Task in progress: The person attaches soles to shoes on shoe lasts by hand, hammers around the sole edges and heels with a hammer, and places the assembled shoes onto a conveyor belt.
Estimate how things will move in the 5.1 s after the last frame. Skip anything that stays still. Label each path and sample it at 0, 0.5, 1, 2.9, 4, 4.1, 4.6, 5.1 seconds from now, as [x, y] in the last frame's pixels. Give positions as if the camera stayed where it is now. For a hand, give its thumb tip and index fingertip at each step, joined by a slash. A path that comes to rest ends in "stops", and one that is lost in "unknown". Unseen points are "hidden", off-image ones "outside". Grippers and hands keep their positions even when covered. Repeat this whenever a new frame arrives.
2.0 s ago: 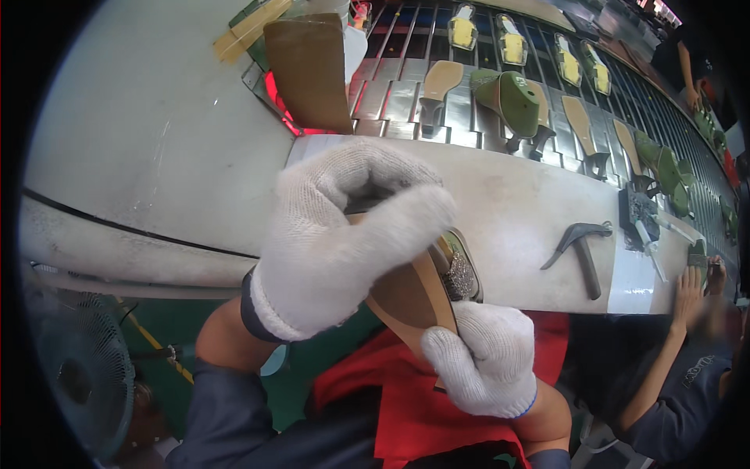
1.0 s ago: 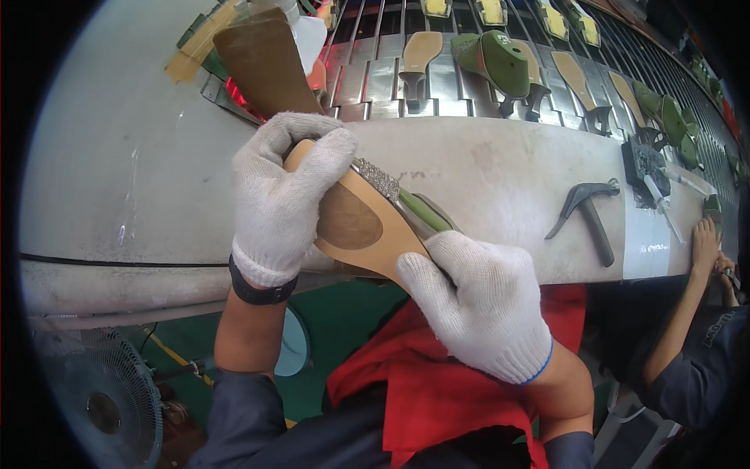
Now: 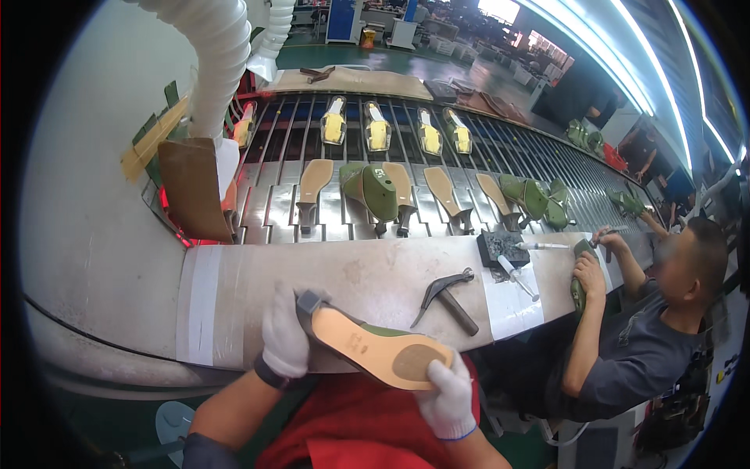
silver heeled sandal on green last: [373, 347] [338, 340] [324, 330] [344, 327] [305, 315] [301, 315] [301, 313] [308, 315]
left hand: [274, 281]/[319, 296] [307, 257]/[356, 281] [288, 271]/[351, 290] [343, 235]/[359, 246] [290, 368]/[270, 315] [280, 367]/[272, 314] [286, 339]/[275, 315] [292, 333]/[299, 281]
right hand: [431, 360]/[427, 341] [360, 354]/[340, 322] [342, 348]/[329, 321] [331, 289]/[345, 270] [347, 331]/[330, 288] [342, 334]/[323, 300] [320, 338]/[322, 333] [345, 332]/[336, 285]

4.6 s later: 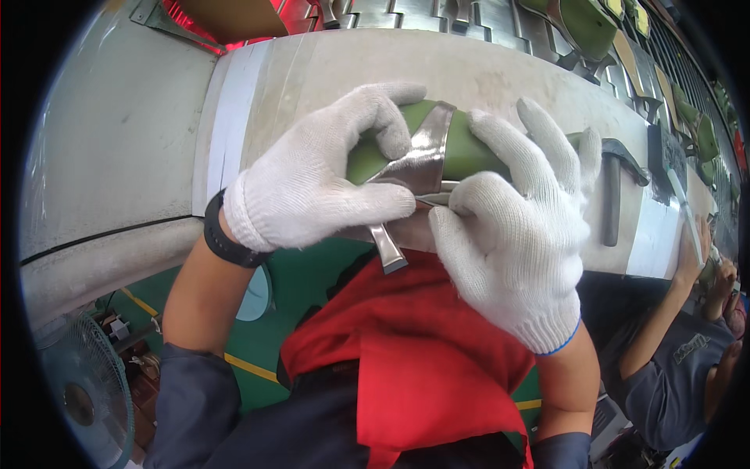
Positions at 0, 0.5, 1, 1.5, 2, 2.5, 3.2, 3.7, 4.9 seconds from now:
silver heeled sandal on green last: [439, 152] [449, 158] [453, 165] [472, 162] [473, 159] [471, 155] [469, 164] [439, 155] [469, 155]
cobbler's hammer: [613, 170] [613, 170] [604, 153] [629, 207] [611, 179] [610, 114] [461, 296] [447, 294] [519, 238]
left hand: [400, 197]/[386, 148] [412, 185]/[439, 93] [425, 204]/[421, 109] [475, 199]/[507, 76] [459, 203]/[501, 82] [453, 211]/[492, 83] [450, 203]/[490, 80] [435, 167]/[455, 107] [465, 196]/[473, 113]
right hand: [462, 203]/[473, 199] [499, 200]/[521, 118] [586, 158]/[614, 127] [596, 174]/[610, 150] [548, 171]/[551, 137] [578, 99]/[561, 85] [432, 259]/[444, 225] [409, 272]/[422, 228] [480, 208]/[486, 162]

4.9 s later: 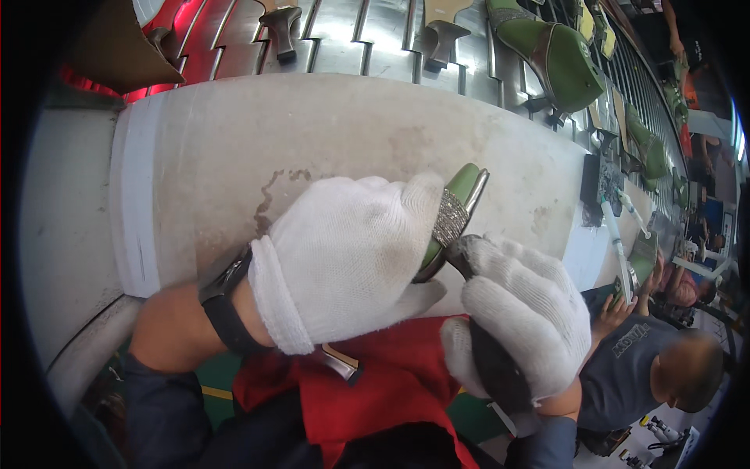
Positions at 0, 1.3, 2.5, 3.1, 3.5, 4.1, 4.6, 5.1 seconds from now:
silver heeled sandal on green last: [436, 240] [382, 216] [287, 403] [244, 275] [245, 250] [241, 255] [238, 247] [240, 247]
cobbler's hammer: [492, 346] [514, 176] [574, 413] [471, 350] [450, 386] [399, 440] [435, 382] [440, 230]
left hand: [431, 281]/[443, 192] [392, 253]/[391, 142] [407, 426]/[480, 451] [306, 327]/[278, 327] [298, 327]/[285, 329] [292, 330]/[285, 322] [288, 324]/[268, 333] [295, 327]/[272, 344]
right hand: [453, 307]/[467, 281] [501, 154]/[487, 138] outside [407, 422]/[412, 363] [335, 424]/[338, 391] [320, 448]/[311, 434] [329, 404]/[340, 364] [279, 285]/[279, 239]

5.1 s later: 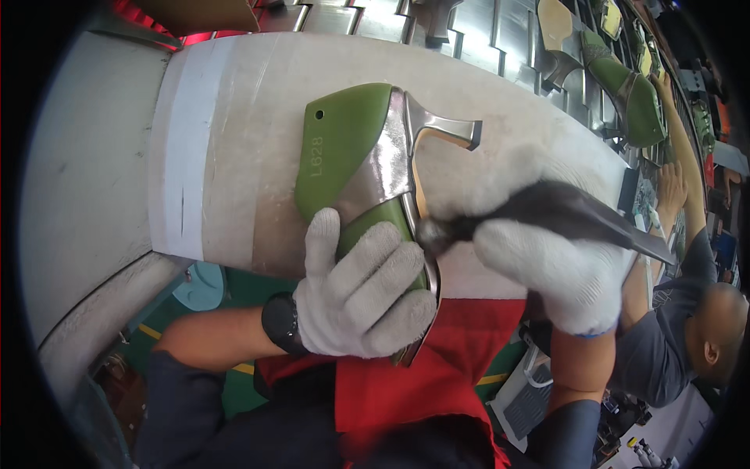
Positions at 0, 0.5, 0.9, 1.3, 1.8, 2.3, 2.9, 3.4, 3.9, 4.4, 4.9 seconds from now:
silver heeled sandal on green last: [377, 199] [412, 252] [423, 262] [422, 256] [428, 268] [432, 268] [444, 265] outside [530, 1] stops
cobbler's hammer: [551, 213] [539, 240] [541, 233] [538, 249] [533, 253] [530, 332] [540, 222] [546, 212] stops
green last with sandal upper: [643, 56] [643, 56] [643, 56] [643, 56] [643, 56] [643, 56] [643, 56] [643, 56] [643, 56] [643, 56] [600, 69]
tan sole with silver heel: [656, 141] [656, 141] [656, 141] [656, 141] [656, 141] [656, 141] [656, 141] [656, 141] [656, 141] [681, 97] [664, 50]
left hand: [415, 283]/[426, 294] [385, 293]/[450, 146] [401, 330]/[457, 168] [397, 325]/[456, 169] [394, 294]/[483, 181] [408, 321]/[480, 263] [436, 301]/[497, 268] [516, 140]/[503, 95] [480, 197]/[504, 147] [471, 212]/[491, 168] [478, 201]/[498, 158]
right hand: [487, 235]/[465, 197] [613, 212]/[562, 195] [596, 196]/[555, 185] [588, 207]/[547, 204] [575, 223]/[550, 225] [582, 339]/[549, 315] [549, 254]/[565, 214] outside [673, 140]/[678, 138] [670, 100]/[675, 115] [657, 72]/[670, 74]

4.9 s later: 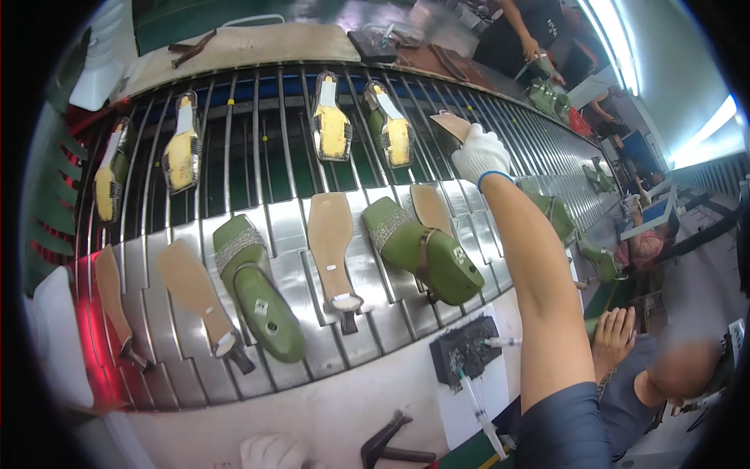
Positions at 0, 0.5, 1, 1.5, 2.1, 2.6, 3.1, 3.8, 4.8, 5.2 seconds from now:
green last with sandal upper: [384, 237] [282, 394] [169, 433] [173, 398] [181, 391] [256, 421] [287, 456] outside [268, 446] [306, 408]
tan sole with silver heel: [455, 127] outside [266, 409] [270, 430] outside outside outside outside outside outside
left hand: [318, 459]/[307, 441] outside outside outside unknown
right hand: [465, 148]/[481, 132] outside [283, 430]/[294, 403] [266, 457]/[278, 462] outside outside outside outside unknown

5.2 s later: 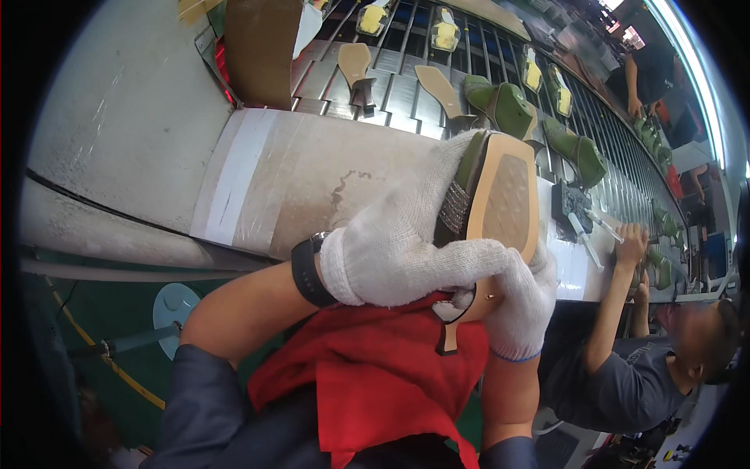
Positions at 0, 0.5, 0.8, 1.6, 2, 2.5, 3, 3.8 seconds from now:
green last with sandal upper: [466, 205] [456, 235] [369, 228] [352, 246] [433, 242] [361, 257] [339, 235] [362, 230]
tan sole with silver heel: [498, 223] [475, 259] [367, 250] [315, 262] [452, 271] [375, 280] [342, 265] [387, 238]
left hand: [493, 258]/[488, 145] [460, 195]/[491, 188] [309, 152]/[370, 146] [326, 196]/[314, 163] [316, 129]/[385, 154] [357, 175]/[396, 200] [277, 168]/[385, 196] [410, 130]/[422, 145]
right hand: [506, 242]/[480, 218] [464, 300]/[448, 268] [393, 313]/[395, 302] [341, 316]/[363, 307] [550, 223]/[547, 169] [386, 273]/[408, 205] [354, 265]/[352, 223] [395, 187]/[410, 159]

